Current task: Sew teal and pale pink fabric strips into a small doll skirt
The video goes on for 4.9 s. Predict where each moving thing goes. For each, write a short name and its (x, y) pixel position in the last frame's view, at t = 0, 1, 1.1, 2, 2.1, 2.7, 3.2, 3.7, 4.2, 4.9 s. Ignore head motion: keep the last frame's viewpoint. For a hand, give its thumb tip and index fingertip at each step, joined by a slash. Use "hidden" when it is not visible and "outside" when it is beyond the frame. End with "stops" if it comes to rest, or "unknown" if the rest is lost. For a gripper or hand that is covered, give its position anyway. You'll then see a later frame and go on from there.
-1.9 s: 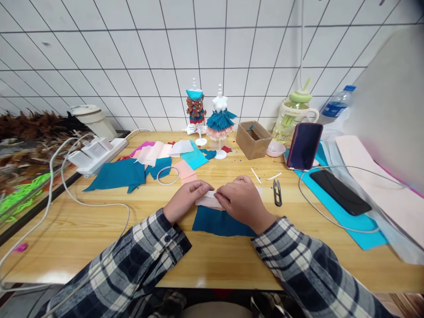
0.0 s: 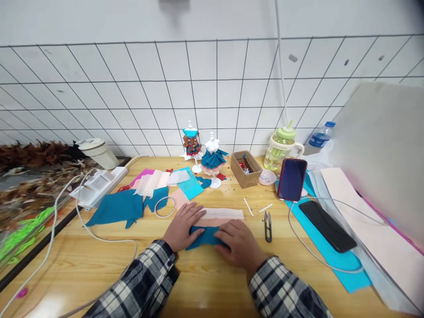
teal fabric strip: (209, 238) (213, 239) (211, 236) (209, 234) (209, 234) (209, 236) (211, 235) (211, 234) (219, 238) (219, 238)
left hand: (202, 230)/(207, 213) (199, 243)/(204, 241) (198, 243)/(204, 241) (200, 242)/(201, 236) (199, 239)/(200, 238) (199, 238)/(196, 236) (198, 237)/(196, 233) (224, 285)/(219, 243) (222, 284)/(220, 246) (222, 277)/(220, 245)
right hand: (218, 245)/(216, 236) (217, 253)/(217, 239) (212, 256)/(211, 240) (214, 242)/(214, 243) (214, 241)/(213, 241) (215, 244)/(218, 242) (217, 241)/(221, 243) (219, 241)/(221, 241) (237, 246)/(234, 243) (239, 240)/(242, 243)

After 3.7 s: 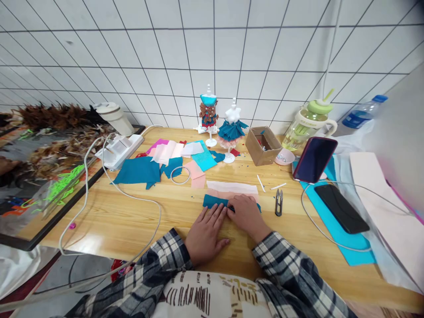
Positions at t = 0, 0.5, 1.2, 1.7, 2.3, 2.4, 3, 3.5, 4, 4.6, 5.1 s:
left hand: (230, 242)/(228, 210) (228, 241)/(228, 212) (229, 236)/(229, 211) (235, 232)/(234, 211) (232, 233)/(237, 211) (232, 234)/(237, 213) (230, 230)/(236, 212) (229, 229)/(236, 211) (230, 230)/(236, 212) (223, 230)/(227, 208) (208, 213)/(207, 194)
right hand: (228, 208)/(230, 209) (244, 215)/(241, 212) (247, 209)/(249, 213) (247, 210)/(249, 212) (250, 209)/(256, 215) (250, 209)/(254, 215) (244, 222)/(242, 203) (254, 224)/(250, 208) (242, 229)/(240, 207) (233, 233)/(232, 210) (233, 234)/(232, 210)

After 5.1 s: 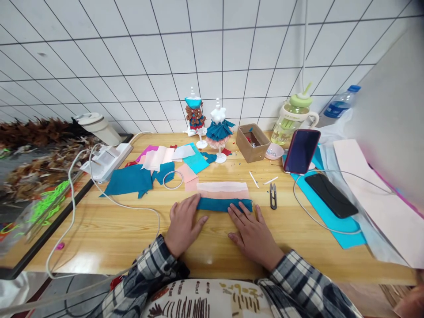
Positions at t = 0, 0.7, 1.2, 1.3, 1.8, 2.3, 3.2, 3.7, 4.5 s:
left hand: (204, 216)/(201, 196) (196, 207)/(191, 204) (198, 208)/(187, 188) (205, 221)/(202, 198) (216, 240)/(210, 211) (216, 241)/(210, 212) (211, 214)/(211, 202) (216, 213)/(213, 209) (206, 218)/(202, 220)
right hand: (231, 233)/(228, 209) (231, 234)/(228, 210) (214, 228)/(209, 208) (215, 227)/(209, 209) (217, 228)/(209, 210) (226, 231)/(220, 209) (237, 214)/(232, 207) (235, 214)/(236, 212) (239, 219)/(237, 214)

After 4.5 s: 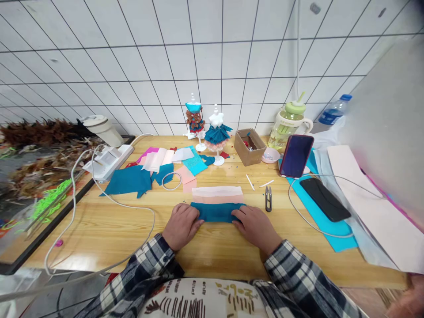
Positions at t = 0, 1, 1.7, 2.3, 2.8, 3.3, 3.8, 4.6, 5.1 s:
teal fabric strip: (217, 212) (221, 201) (226, 204) stops
thin white tape roll: (172, 181) (172, 181) (165, 179) (211, 196) (217, 198) (214, 201) (210, 201) stops
left hand: (202, 219)/(198, 220) (199, 206)/(201, 201) (170, 187)/(170, 187) (206, 210)/(209, 209) (211, 214)/(220, 211) (212, 216)/(222, 209) (214, 216)/(224, 209) (215, 215)/(221, 208) (214, 213)/(216, 212)
right hand: (235, 221)/(233, 216) (220, 228)/(214, 207) (226, 214)/(221, 208) (214, 213)/(216, 198) (218, 213)/(226, 193) (218, 213)/(223, 199) (219, 211)/(222, 205) (220, 208)/(223, 203) (222, 207)/(223, 196)

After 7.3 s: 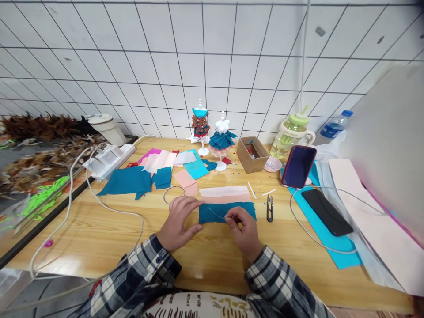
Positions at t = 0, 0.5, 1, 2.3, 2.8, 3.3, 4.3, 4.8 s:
piece of white tape: (217, 215) (210, 215) (207, 213) (206, 214) (208, 215) stops
left hand: (202, 223)/(203, 204) (203, 219)/(204, 221) (198, 212)/(203, 206) (204, 213)/(202, 211) (204, 214)/(202, 210) (204, 213)/(202, 210) (202, 210)/(201, 209) (216, 243)/(217, 217)
right hand: (228, 217)/(227, 221) (235, 211)/(237, 197) (215, 213)/(213, 215) (209, 213)/(210, 217) (212, 215)/(209, 216) (215, 214)/(217, 215) (224, 207)/(225, 206) (220, 226)/(215, 217)

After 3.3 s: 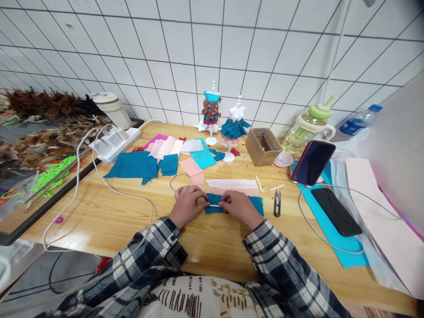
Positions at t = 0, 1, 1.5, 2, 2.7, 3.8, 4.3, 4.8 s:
thin white tape roll: (181, 183) (181, 183) (181, 183) (181, 183) (181, 183) (188, 174) (188, 174) (193, 176)
white backing paper strip: (277, 187) (277, 187) (277, 187) (277, 187) (277, 187) (271, 188) (261, 175) (255, 180)
left hand: (209, 203)/(208, 200) (207, 199)/(206, 198) (220, 232)/(223, 207) (218, 230)/(223, 206) (212, 225)/(224, 212) (192, 183)/(190, 174) (188, 180)/(187, 172) (190, 182)/(192, 174)
right hand: (220, 204)/(222, 205) (230, 198)/(231, 197) (225, 216)/(221, 207) (232, 213)/(226, 206) (249, 209)/(243, 206) (279, 187)/(268, 178) (268, 179)/(265, 178) (261, 184)/(258, 186)

